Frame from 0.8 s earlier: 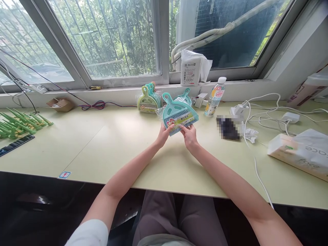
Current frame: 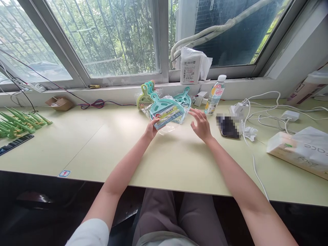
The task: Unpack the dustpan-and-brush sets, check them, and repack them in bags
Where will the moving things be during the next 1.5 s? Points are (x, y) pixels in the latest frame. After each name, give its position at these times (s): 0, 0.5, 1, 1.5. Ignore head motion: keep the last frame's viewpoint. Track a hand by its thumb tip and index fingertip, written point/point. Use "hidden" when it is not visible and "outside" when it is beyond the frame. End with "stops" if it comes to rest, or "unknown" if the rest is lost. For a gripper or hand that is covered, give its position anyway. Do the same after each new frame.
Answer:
bagged teal dustpan-and-brush set: (167, 112) (172, 119) (174, 121) (178, 115)
left hand: (160, 119)/(161, 116) (166, 127)/(168, 125) (169, 128)/(171, 126) (168, 123)/(168, 120)
right hand: (191, 120)/(189, 112) (188, 121)/(187, 121) (185, 123)/(187, 116) (188, 120)/(191, 116)

